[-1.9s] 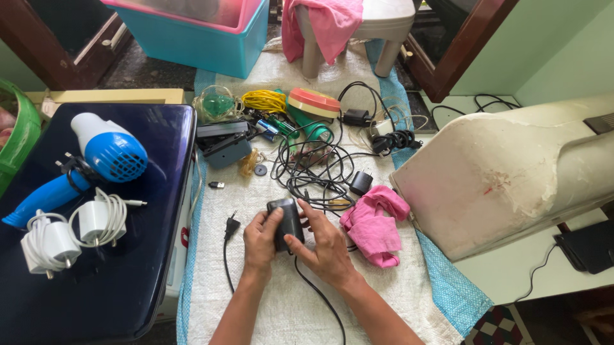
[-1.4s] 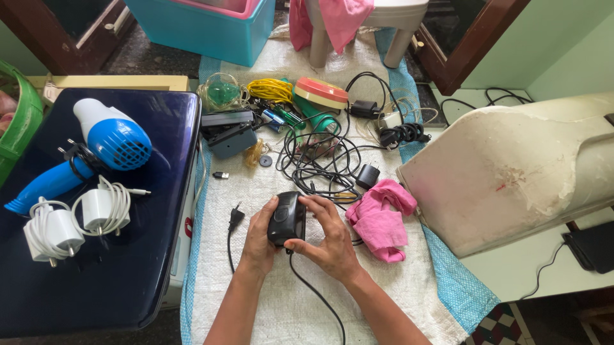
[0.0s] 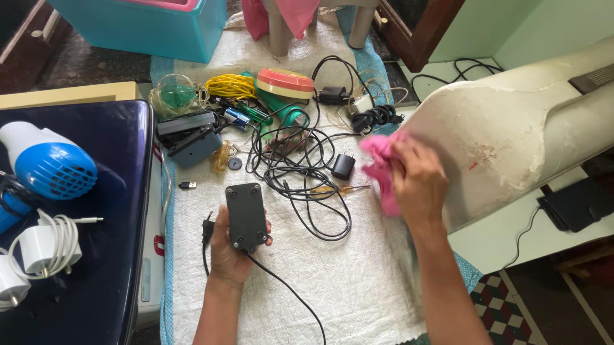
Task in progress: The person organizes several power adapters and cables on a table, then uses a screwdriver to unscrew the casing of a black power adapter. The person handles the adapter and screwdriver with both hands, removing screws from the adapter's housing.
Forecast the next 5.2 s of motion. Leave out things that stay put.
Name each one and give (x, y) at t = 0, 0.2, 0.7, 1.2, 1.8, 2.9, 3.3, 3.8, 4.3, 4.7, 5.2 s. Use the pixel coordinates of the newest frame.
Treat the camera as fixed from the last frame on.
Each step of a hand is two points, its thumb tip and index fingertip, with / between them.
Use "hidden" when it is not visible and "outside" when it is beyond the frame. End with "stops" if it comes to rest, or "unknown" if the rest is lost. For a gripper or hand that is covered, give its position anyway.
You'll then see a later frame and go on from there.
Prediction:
black power adapter with cord: (247, 217) (246, 217) (250, 221) (252, 219) (254, 219) (265, 222) (276, 226) (275, 223) (278, 222) (287, 232) (281, 227)
crumpled pink cloth: (384, 168) (363, 157) (364, 168) stops
yellow-handled screwdriver: (332, 191) (332, 191) (316, 196) (332, 196) (293, 206) (299, 212) (337, 215) (321, 259) (317, 264) (318, 256) (312, 245)
left hand: (221, 206)/(254, 201) (225, 204)/(257, 202) (228, 206)/(261, 200) (228, 199)/(258, 197) (231, 201)/(259, 196) (252, 206)/(274, 205) (266, 207)/(281, 201) (265, 200)/(278, 209) (267, 199)/(280, 208) (279, 210)/(282, 202) (293, 233)/(268, 203)
right hand: (384, 166)/(388, 146) (342, 183)/(349, 174) (323, 194)/(315, 166) (341, 199)/(349, 178) (303, 215)/(305, 197) (306, 223)/(307, 203) (328, 222)/(326, 209) (317, 265)/(315, 252) (313, 270)/(310, 256) (315, 264)/(318, 242) (307, 254)/(311, 238)

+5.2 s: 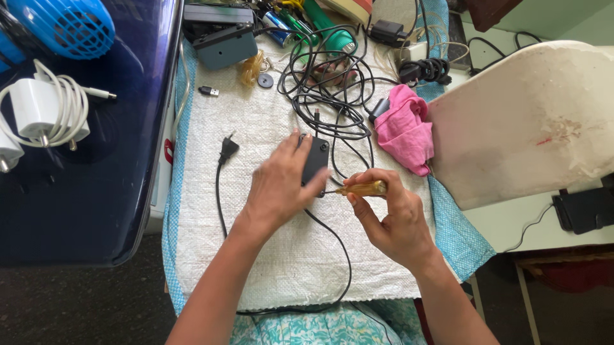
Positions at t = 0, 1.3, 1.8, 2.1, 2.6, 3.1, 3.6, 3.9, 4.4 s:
yellow-handled screwdriver: (360, 189) (368, 198) (364, 202) (363, 206) (363, 200) (358, 202) (361, 187) (357, 183) (345, 188)
left hand: (327, 174)/(306, 136) (319, 205)/(312, 144) (317, 208)/(312, 145) stops
right hand: (352, 197)/(363, 180) (368, 200)/(373, 189) (360, 205)/(363, 194) (356, 210)/(362, 200) (356, 207)/(362, 196) (354, 213)/(355, 201) (367, 196)/(365, 172) (363, 190)/(363, 169) (351, 195)/(345, 176)

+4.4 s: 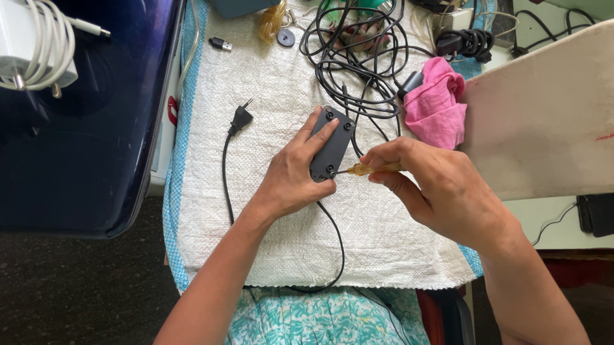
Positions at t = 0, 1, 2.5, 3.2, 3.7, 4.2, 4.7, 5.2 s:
yellow-handled screwdriver: (371, 169) (356, 175) (351, 175) (348, 180) (350, 182) (350, 183) (361, 175) (350, 181)
right hand: (377, 177)/(373, 155) (370, 183)/(360, 170) (355, 176)/(371, 168) (352, 188)/(366, 176) (368, 197)/(360, 184) (373, 193)/(357, 174) (362, 180)/(375, 170) (366, 198)/(368, 186)

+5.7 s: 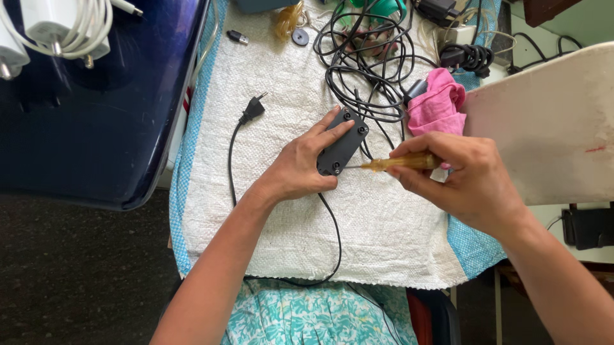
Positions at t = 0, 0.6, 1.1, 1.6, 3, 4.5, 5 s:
yellow-handled screwdriver: (395, 163) (390, 168) (386, 169) (387, 159) (377, 159) (371, 152) (348, 147)
left hand: (330, 186)/(352, 123) (329, 186)/(352, 122) (330, 186)/(351, 123) (332, 185)/(353, 121) (343, 183)/(341, 106) (340, 180)/(340, 105) (330, 183)/(338, 102)
right hand: (393, 176)/(394, 155) (391, 172)/(398, 158) (386, 173)/(395, 160) (383, 158)/(395, 153) (380, 166)/(387, 149) (370, 158)/(378, 141) (368, 160)/(351, 142)

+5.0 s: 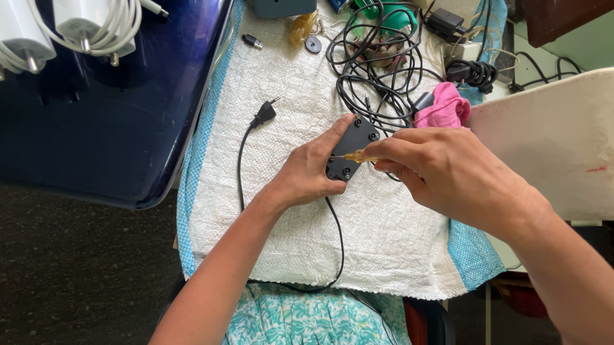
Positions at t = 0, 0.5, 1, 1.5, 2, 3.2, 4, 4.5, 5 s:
black power adapter with cord: (350, 149) (355, 147) (365, 155) (378, 157) (375, 154) stops
yellow-handled screwdriver: (364, 155) (388, 171) (455, 178) (449, 192) (436, 206) (434, 201) (427, 209) (436, 203) (437, 206)
left hand: (340, 190)/(350, 111) (364, 190)/(343, 117) (376, 154)/(343, 112) (383, 153)/(365, 123) (381, 151)/(369, 121) (385, 151)/(372, 123) (383, 150)/(370, 121) (382, 153)/(370, 122) (380, 155)/(367, 125)
right hand: (382, 169)/(366, 151) (396, 186)/(392, 165) (462, 188)/(462, 175) (455, 198)/(455, 183) (432, 209)/(437, 198) (417, 199)/(429, 192) (410, 213)/(423, 199) (425, 204)/(434, 193) (449, 203)/(447, 193)

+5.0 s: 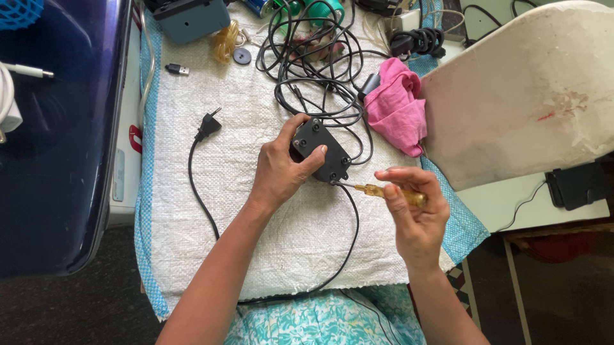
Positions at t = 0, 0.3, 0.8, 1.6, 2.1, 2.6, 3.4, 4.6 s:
yellow-handled screwdriver: (384, 193) (377, 189) (351, 184) (382, 193) (387, 197) (383, 197) (376, 197) (345, 145)
right hand: (393, 187)/(393, 175) (424, 164)/(394, 176) (406, 195)/(383, 215) (368, 178)/(368, 177) (374, 199)/(379, 190) (367, 197)/(374, 188) (359, 202)/(369, 195) (339, 151)/(342, 136)

